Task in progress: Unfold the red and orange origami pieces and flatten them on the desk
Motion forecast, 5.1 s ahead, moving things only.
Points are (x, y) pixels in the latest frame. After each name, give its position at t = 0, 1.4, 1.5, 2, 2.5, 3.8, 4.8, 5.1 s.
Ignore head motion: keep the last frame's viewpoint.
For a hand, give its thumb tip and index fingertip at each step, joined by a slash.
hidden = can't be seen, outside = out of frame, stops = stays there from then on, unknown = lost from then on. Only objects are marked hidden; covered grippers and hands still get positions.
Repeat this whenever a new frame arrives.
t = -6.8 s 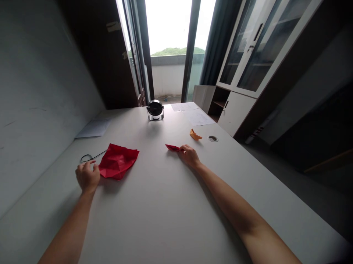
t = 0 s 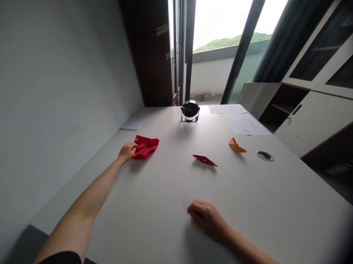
red origami boat paper: (205, 160) (195, 159) (194, 159) (191, 159) (189, 159) (193, 159) (197, 157) (195, 148)
left hand: (136, 148)/(139, 148) (189, 153)/(190, 156) (189, 152)/(189, 156) (186, 150)/(187, 155) (184, 150)/(186, 153) (191, 152)/(194, 154) (192, 154)/(194, 151) (186, 150)/(189, 151)
right hand: (192, 212)/(192, 219) (198, 165)/(197, 161) (198, 165)/(197, 161) (195, 164)/(195, 162) (197, 164)/(195, 164) (199, 163)/(198, 165) (204, 159)/(201, 160) (211, 155)/(209, 157)

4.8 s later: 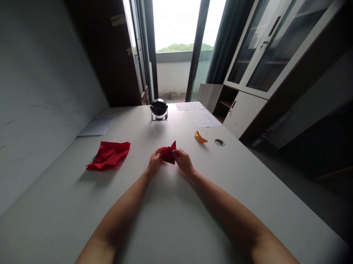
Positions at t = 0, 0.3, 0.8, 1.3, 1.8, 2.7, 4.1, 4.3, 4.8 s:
red origami boat paper: (169, 154) (166, 145) (169, 146) (168, 145) (169, 145) (167, 148) (165, 154) (164, 154) (157, 158)
orange origami boat paper: (200, 138) (200, 138) (200, 138) (200, 138) (200, 138) (200, 138) (200, 138) (200, 136) (176, 150)
left hand: (163, 151)/(166, 149) (158, 148)/(160, 149) (156, 147)/(159, 147) (155, 147)/(158, 149) (167, 154)/(167, 152) (163, 153)/(165, 154) (173, 164)/(173, 156) (173, 164)/(170, 154) (169, 156)/(167, 148)
right hand: (174, 154)/(172, 156) (180, 149)/(179, 151) (178, 150)/(178, 150) (174, 153)/(175, 156) (176, 152)/(176, 153) (179, 152)/(180, 150) (189, 150)/(187, 144) (204, 141)/(205, 138) (187, 154)/(184, 155)

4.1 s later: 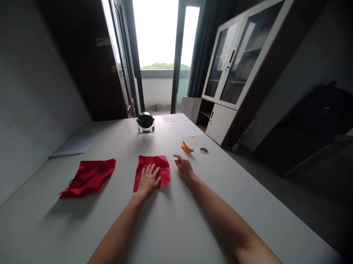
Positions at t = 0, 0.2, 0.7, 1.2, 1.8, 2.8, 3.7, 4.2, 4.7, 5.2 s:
red origami boat paper: (153, 170) (152, 169) (136, 176) stops
orange origami boat paper: (187, 148) (186, 147) (164, 163) (161, 167) (161, 171) (164, 172) (162, 169) (160, 167) (161, 163) (159, 163)
left hand: (162, 178)/(161, 168) (162, 178)/(158, 167) (158, 170)/(155, 162) (154, 168)/(152, 167) (153, 167)/(154, 172) (154, 167)/(155, 163) (156, 168)/(156, 164) (155, 167)/(156, 165) (153, 166)/(153, 164) (149, 165)/(150, 164)
right hand: (177, 160)/(174, 155) (190, 151)/(191, 148) (175, 165)/(172, 166) (169, 170)/(166, 171) (169, 168)/(165, 167) (170, 165)/(168, 167) (172, 165)/(172, 165) (170, 166)/(168, 167) (178, 159)/(178, 162) (170, 165)/(171, 162)

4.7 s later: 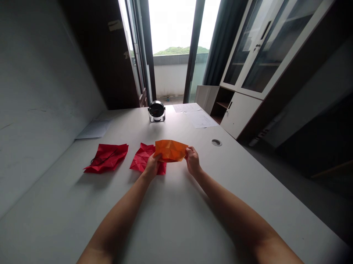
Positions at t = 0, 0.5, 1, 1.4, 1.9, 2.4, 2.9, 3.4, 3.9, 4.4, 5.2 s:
orange origami boat paper: (170, 150) (169, 150) (168, 150) (170, 151) (169, 152) (171, 150) (169, 151) (167, 150) (167, 151) (161, 154) (165, 154)
right hand: (187, 149)/(188, 152) (179, 153)/(181, 151) (169, 163)/(167, 163) (171, 161)/(170, 163) (169, 164)/(169, 164) (171, 161)/(170, 160) (174, 160)/(172, 162) (172, 161)/(171, 161) (170, 163)/(167, 164) (166, 169)/(168, 170) (179, 157)/(177, 155)

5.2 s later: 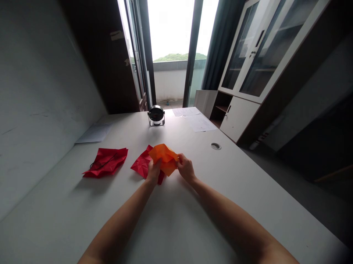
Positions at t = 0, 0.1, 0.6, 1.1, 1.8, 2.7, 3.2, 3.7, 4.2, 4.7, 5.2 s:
red origami boat paper: (145, 164) (145, 164) (145, 164) (145, 164) (145, 164) (140, 163) (156, 159) (165, 150) (153, 174) (152, 177) (144, 174)
orange origami boat paper: (164, 158) (167, 157) (169, 156) (166, 157) (153, 158) (154, 157) (179, 143) (157, 163) (161, 161) (160, 163) (157, 161)
left hand: (163, 158)/(163, 156) (166, 160)/(165, 157) (161, 157)/(161, 153) (156, 158)/(160, 153) (138, 148)/(139, 153) (135, 155)/(133, 156) (148, 161)/(145, 153) (148, 164)/(148, 158) (150, 156)/(143, 151) (150, 156)/(149, 153) (140, 152)/(141, 150)
right hand: (178, 161)/(176, 159) (179, 159)/(178, 159) (181, 153)/(182, 157) (181, 153)/(183, 159) (168, 159)/(168, 164) (167, 154)/(166, 160) (189, 138)/(187, 140) (170, 152)/(170, 157) (172, 153)/(173, 155) (173, 154)/(174, 156) (167, 154)/(168, 149)

